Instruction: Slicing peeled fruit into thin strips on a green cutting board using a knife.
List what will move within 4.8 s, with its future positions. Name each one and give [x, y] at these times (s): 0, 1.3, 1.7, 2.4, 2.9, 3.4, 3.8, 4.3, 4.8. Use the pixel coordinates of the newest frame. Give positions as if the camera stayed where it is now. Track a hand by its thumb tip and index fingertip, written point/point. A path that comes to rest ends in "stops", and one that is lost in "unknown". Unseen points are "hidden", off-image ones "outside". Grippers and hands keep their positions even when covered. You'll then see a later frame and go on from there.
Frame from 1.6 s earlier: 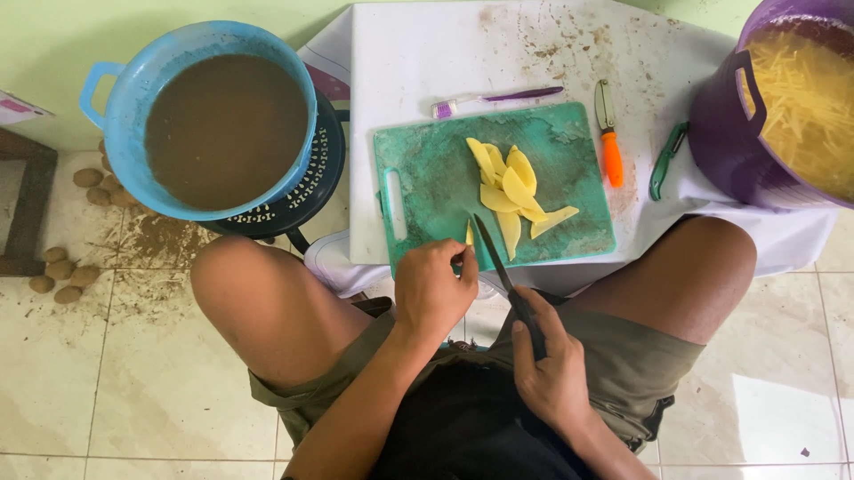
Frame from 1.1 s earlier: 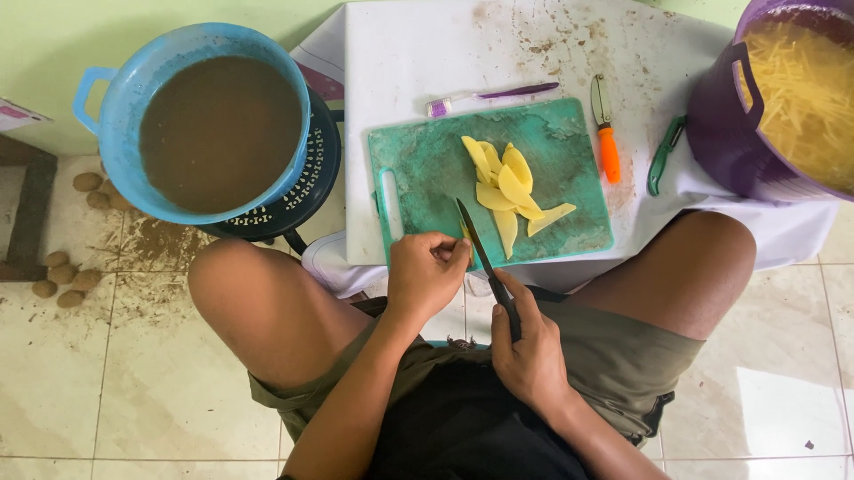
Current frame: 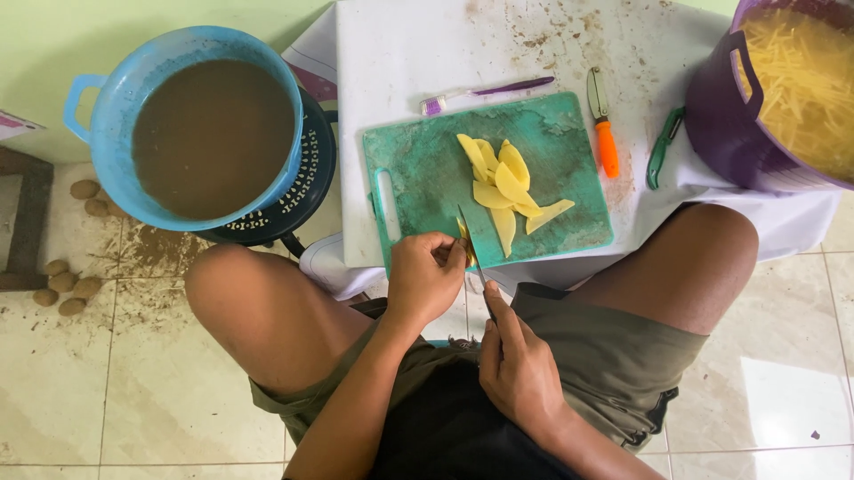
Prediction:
black-handled kitchen knife: [483, 280] [504, 256] [511, 257] [589, 247] [600, 246] [598, 246] [587, 251] [537, 246] [517, 257]
small peeled potato piece: [463, 237] [478, 240] [484, 245] [483, 245] [483, 245] [483, 245] [483, 245] hidden hidden
thick peeled potato wedge: [514, 163] [514, 163] [514, 163] [514, 163] [527, 177] [525, 185] [516, 122] [444, 202] [464, 225]
pile of yellow potato slices: [504, 193] [504, 193] [504, 193] [504, 193] [504, 193] [504, 193] [504, 193] [525, 195] [536, 183]
left hand: [460, 248]/[460, 260] [468, 245]/[461, 235] [507, 240]/[493, 223] [446, 188]/[471, 155] [502, 186]/[532, 162] [496, 176]/[517, 172] [512, 132]/[517, 119] [437, 200]/[452, 193] [428, 235]/[463, 210]
right hand: [492, 332]/[493, 288] [516, 294]/[508, 261] [523, 291]/[508, 263] [588, 293]/[602, 255] [601, 293]/[613, 256] [600, 290]/[612, 256] [593, 295]/[603, 261] [561, 278]/[556, 250] [531, 297]/[535, 257]

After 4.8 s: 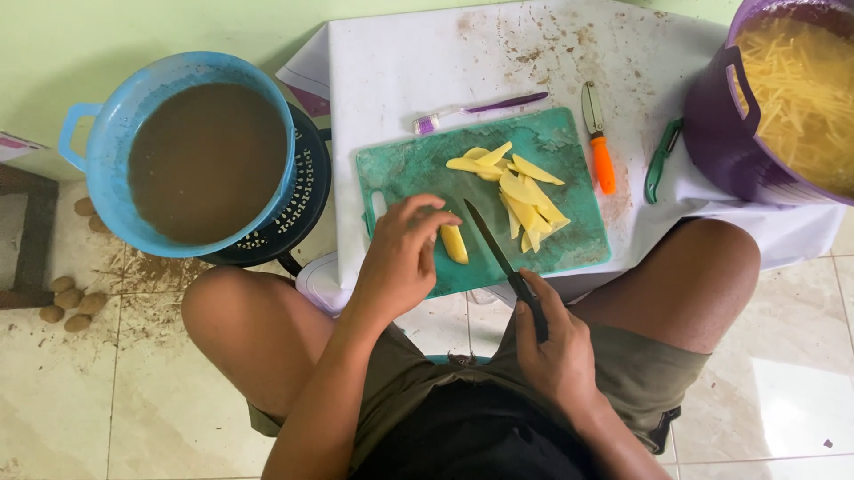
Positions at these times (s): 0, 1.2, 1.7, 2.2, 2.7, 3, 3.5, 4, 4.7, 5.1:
black-handled kitchen knife: [508, 272] [474, 268] [468, 261] [466, 259] [493, 282] [475, 278] [471, 279] [472, 276] [470, 271] [466, 264]
left hand: [419, 251]/[452, 226] [444, 229]/[444, 229] stops
right hand: [523, 312]/[526, 272] [486, 324]/[485, 273] [481, 314]/[481, 264] [476, 310]/[479, 264] [502, 329]/[505, 287] [488, 332]/[488, 284] [480, 335]/[480, 285] [485, 336]/[484, 282] [483, 326]/[482, 275] [477, 313]/[477, 267]

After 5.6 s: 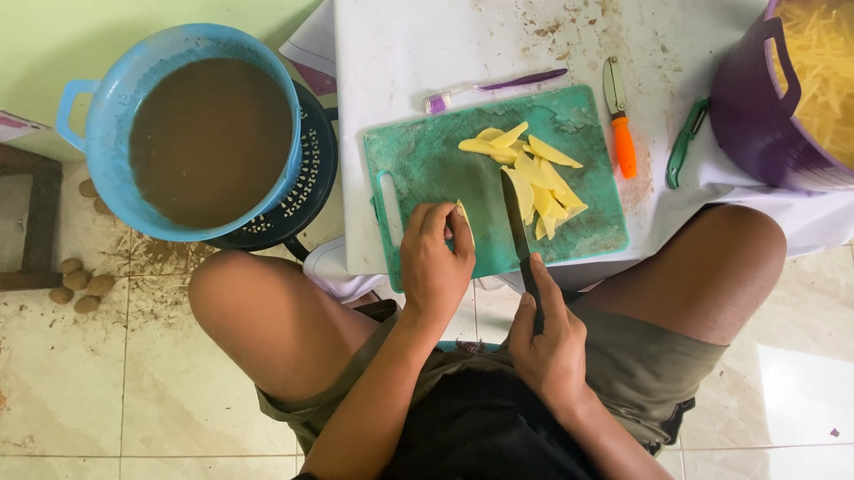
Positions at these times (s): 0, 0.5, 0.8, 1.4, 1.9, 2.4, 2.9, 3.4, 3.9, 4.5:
black-handled kitchen knife: [523, 255] [489, 269] [484, 266] [478, 252] [510, 272] [484, 269] [478, 264] [488, 271] [488, 271] [501, 260]
right hand: [530, 304]/[540, 261] [498, 324]/[497, 273] [494, 328]/[495, 272] [486, 305]/[491, 256] [515, 325]/[522, 276] [492, 324]/[495, 274] [483, 319]/[490, 266] [498, 320]/[500, 270] [501, 324]/[498, 272] [523, 311]/[511, 262]

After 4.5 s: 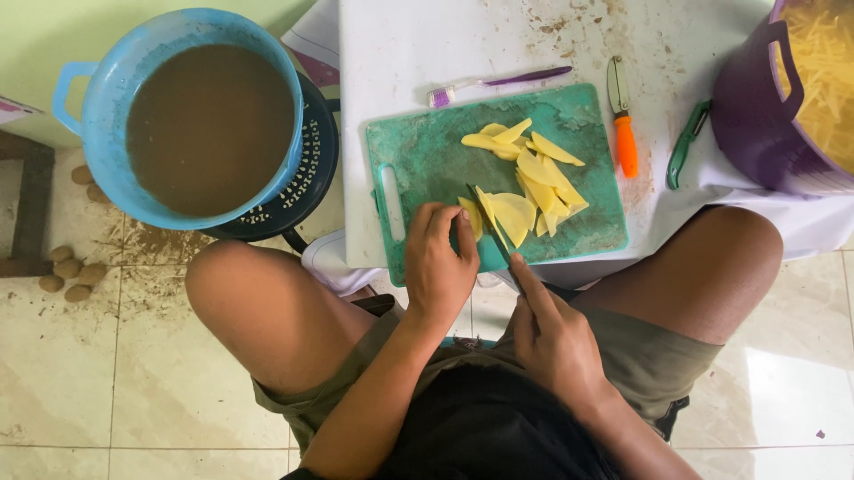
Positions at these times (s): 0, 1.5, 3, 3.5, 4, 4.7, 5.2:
black-handled kitchen knife: [507, 256] [577, 235] [508, 279] [491, 282] [515, 270] [503, 267] [492, 270]
left hand: [464, 216]/[462, 214] [490, 209]/[495, 187] [460, 226]/[460, 210] [447, 233]/[448, 209] [466, 238]/[484, 221] [471, 223]/[466, 228] [469, 222]/[466, 241]
right hand: [527, 307]/[517, 258] [585, 278]/[578, 235] [520, 326]/[521, 283] [507, 332]/[507, 288] [526, 318]/[531, 275] [516, 316]/[511, 269] [505, 321]/[500, 272]

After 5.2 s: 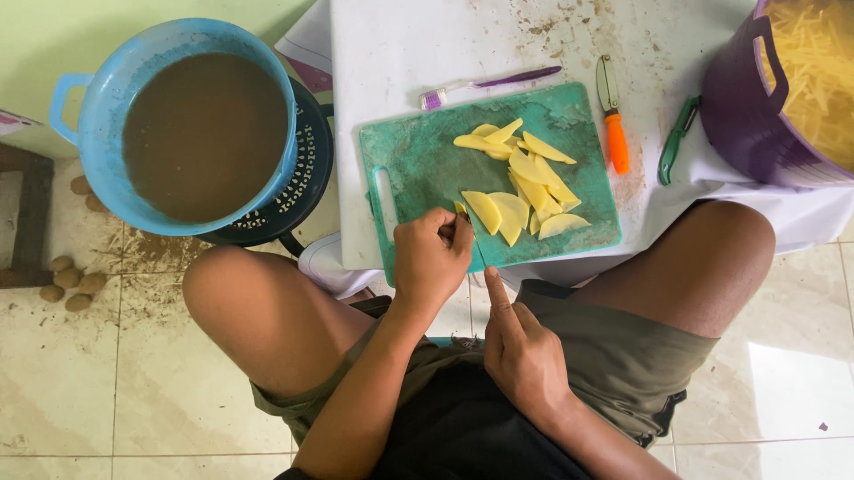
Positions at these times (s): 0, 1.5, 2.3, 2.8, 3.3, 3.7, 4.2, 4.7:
black-handled kitchen knife: [486, 268] [492, 270] [483, 252] [509, 271] [497, 266] [493, 267] [490, 264] [485, 255]
right hand: [500, 318]/[493, 270] [507, 326]/[502, 274] [496, 305]/[494, 253] [517, 320]/[521, 271] [509, 319]/[510, 268] [504, 318]/[503, 267] [501, 317]/[501, 267] [497, 308]/[496, 258]

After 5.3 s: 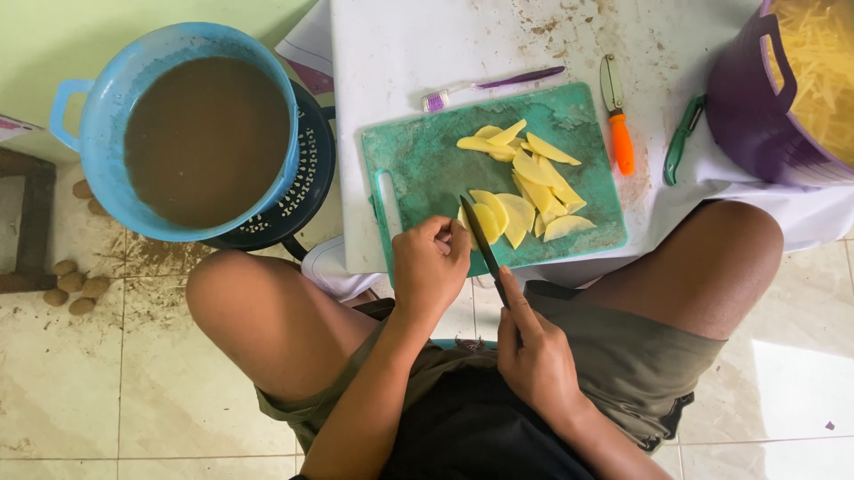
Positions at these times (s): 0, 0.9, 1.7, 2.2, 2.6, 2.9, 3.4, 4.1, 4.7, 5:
black-handled kitchen knife: [495, 272] [507, 259] [588, 263] [614, 258] [608, 257] [555, 292] [552, 253] [498, 269] [476, 276] [476, 275]
narrow peeled potato wedge: [482, 144] [482, 144] [482, 144] [497, 154] [471, 176] [448, 188] [435, 220] [448, 237] [454, 239] [456, 236]
left hand: [458, 226]/[459, 238] [478, 230]/[470, 210] [447, 191]/[439, 172] [477, 161]/[483, 148] [458, 174]/[460, 172] [432, 188]/[430, 188] [412, 209]/[426, 208] [435, 246]/[442, 227] stops
right hand: [508, 320]/[505, 268] [529, 301]/[506, 265] [593, 299]/[601, 262] [615, 283]/[620, 254] [611, 284]/[613, 254] [570, 313]/[559, 290] [575, 283]/[568, 255] [510, 315]/[515, 266] [491, 321]/[483, 276] [491, 321]/[484, 275]

